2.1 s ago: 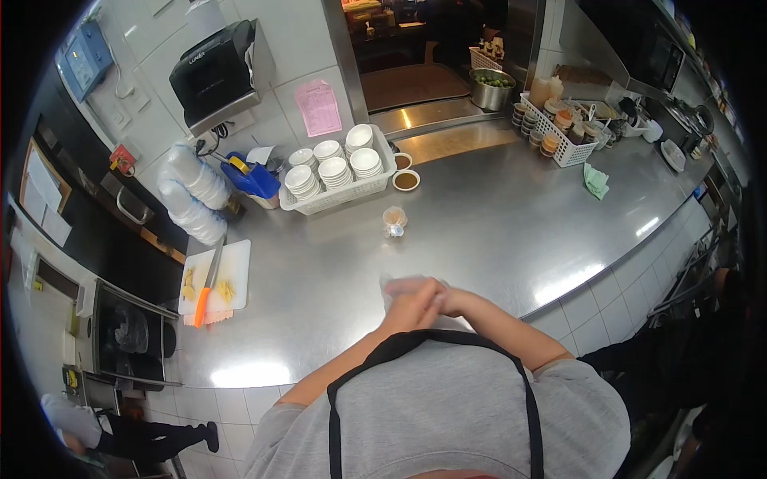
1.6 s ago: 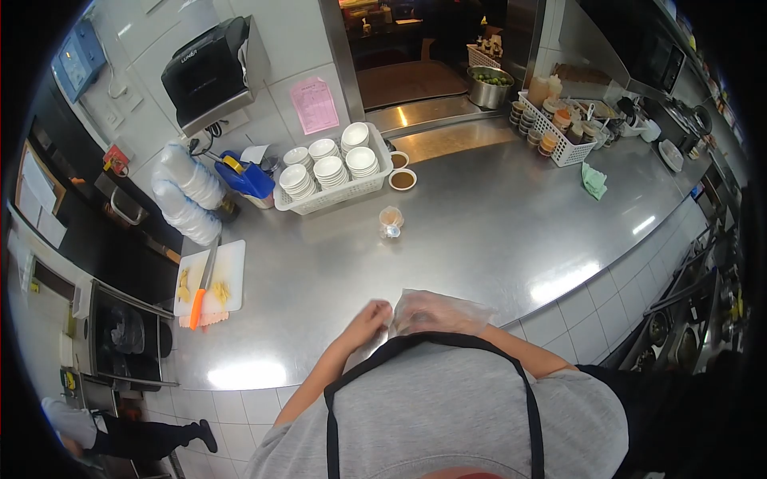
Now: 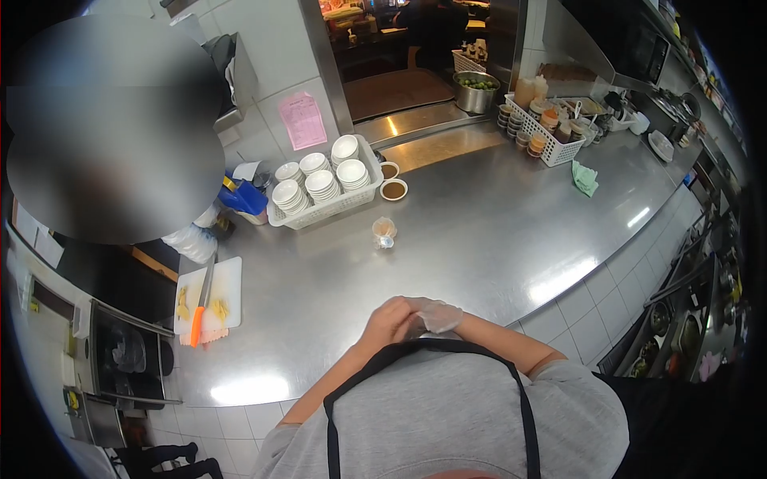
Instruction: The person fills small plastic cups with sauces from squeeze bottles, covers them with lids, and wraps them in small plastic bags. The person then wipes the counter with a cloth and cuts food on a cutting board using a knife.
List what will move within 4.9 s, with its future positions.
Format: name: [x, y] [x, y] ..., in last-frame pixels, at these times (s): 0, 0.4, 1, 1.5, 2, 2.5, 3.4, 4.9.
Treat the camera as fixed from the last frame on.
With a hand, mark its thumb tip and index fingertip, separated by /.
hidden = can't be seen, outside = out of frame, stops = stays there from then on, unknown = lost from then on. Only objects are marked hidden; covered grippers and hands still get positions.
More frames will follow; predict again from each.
clear plastic bag with brown sauce cup: [431, 316] [423, 316] [414, 310] [408, 302] [415, 303] [411, 312] [377, 277] [391, 299]
left hand: [418, 317]/[418, 309] [413, 340]/[403, 296] [412, 337]/[408, 318] [412, 335]/[412, 331] [418, 323]/[419, 324] [400, 316]/[398, 312] [381, 263]/[377, 263] [386, 282]/[383, 276]
right hand: [404, 322]/[391, 311] [410, 324]/[410, 310] [453, 254]/[447, 237] [423, 268]/[417, 275] [401, 299]/[398, 309] [417, 309]/[424, 301] [383, 283]/[388, 285] [388, 283]/[392, 278]

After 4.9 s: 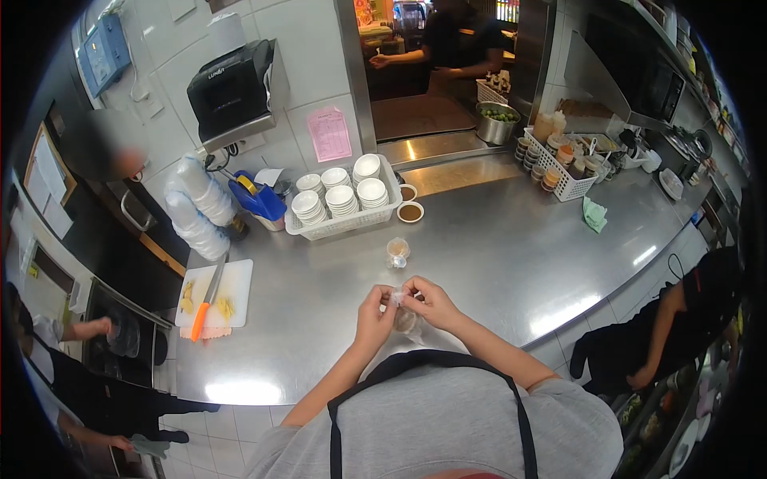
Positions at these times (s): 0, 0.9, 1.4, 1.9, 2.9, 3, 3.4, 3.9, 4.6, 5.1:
clear plastic bag with brown sauce cup: [404, 315] [393, 334] [355, 296] [344, 286] [324, 268] stops
bagged cup of pale orange sauce: [398, 251] [398, 251] [398, 251] [393, 271] [410, 338] [408, 336] [416, 333] [414, 342] [417, 345] [411, 349]
left hand: [398, 299]/[395, 293] [384, 321]/[380, 315] [372, 310]/[366, 290] [344, 270]/[331, 250] [406, 328]/[404, 323] [402, 325]/[400, 322] [399, 318]/[400, 314] [405, 334]/[404, 327] [404, 340]/[405, 341] [405, 346]/[411, 346]
right hand: [400, 300]/[403, 296] [397, 346]/[393, 318] [402, 286]/[403, 267] [395, 282]/[388, 260] [406, 334]/[408, 323] [405, 329]/[406, 319] [411, 319]/[409, 312] [413, 336]/[413, 329] [413, 348]/[411, 339] [413, 352]/[411, 345]

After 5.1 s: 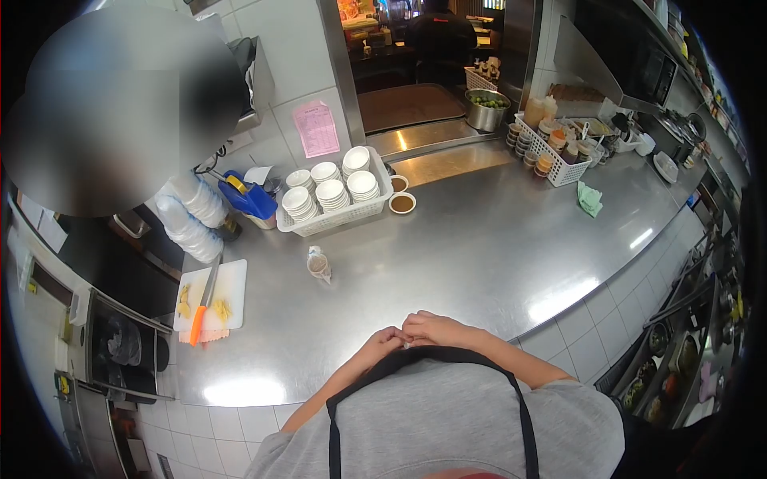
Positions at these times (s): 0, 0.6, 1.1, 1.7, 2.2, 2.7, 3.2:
bagged cup of pale orange sauce: [409, 342] [390, 310] [377, 288] [360, 252] stops
left hand: [402, 340]/[408, 339] [380, 302]/[374, 297] [383, 301]/[375, 290] [355, 325]/[354, 310] [276, 356]/[266, 347] [162, 326]/[156, 321] [180, 308]/[179, 304]
right hand: [410, 345]/[408, 338] [396, 303]/[403, 293] [386, 303]/[389, 282] [418, 312]/[410, 297] [399, 346]/[392, 339] [284, 344]/[284, 341] [186, 336]/[184, 323]

